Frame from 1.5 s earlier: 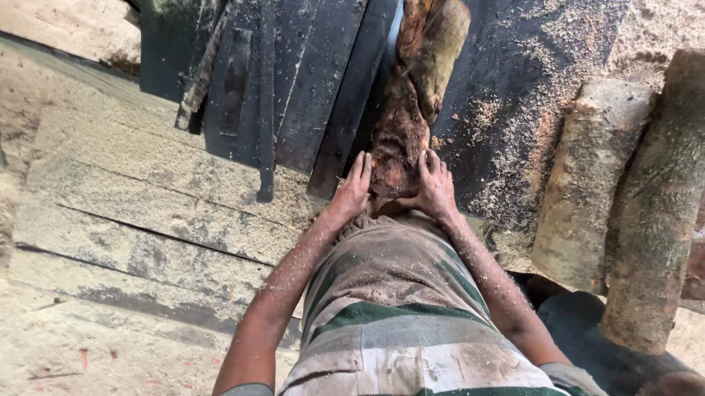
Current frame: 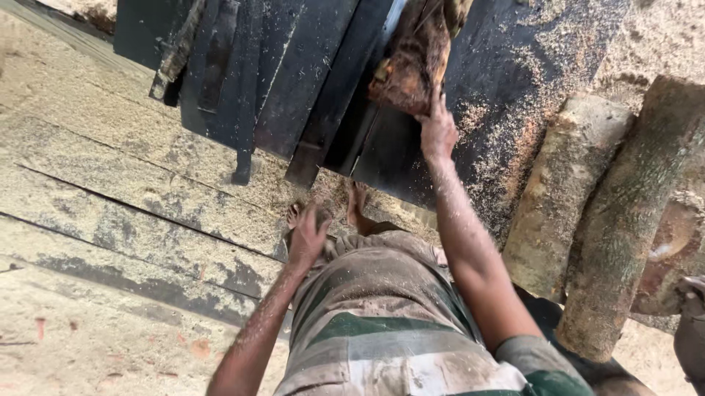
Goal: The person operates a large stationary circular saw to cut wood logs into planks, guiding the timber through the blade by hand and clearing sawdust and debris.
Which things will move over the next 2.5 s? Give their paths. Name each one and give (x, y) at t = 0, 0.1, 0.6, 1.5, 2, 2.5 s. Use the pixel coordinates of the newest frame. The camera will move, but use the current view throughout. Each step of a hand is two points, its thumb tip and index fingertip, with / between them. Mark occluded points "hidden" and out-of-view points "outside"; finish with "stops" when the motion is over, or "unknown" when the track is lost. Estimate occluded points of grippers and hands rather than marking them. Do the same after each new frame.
rough reddish-brown log: (421, 49) (416, 47) (439, 2) (463, 69) (433, 141) (407, 209)
left hand: (326, 216)/(317, 199) (313, 225)/(303, 216) (291, 246)/(283, 247) (284, 249)/(272, 243) (290, 258)/(286, 249) (329, 269)/(331, 243)
right hand: (418, 117)/(438, 84) (422, 106)/(442, 71) (452, 71)/(481, 40) (438, 133)/(485, 124) (403, 212)/(436, 191) (415, 284)/(380, 259)

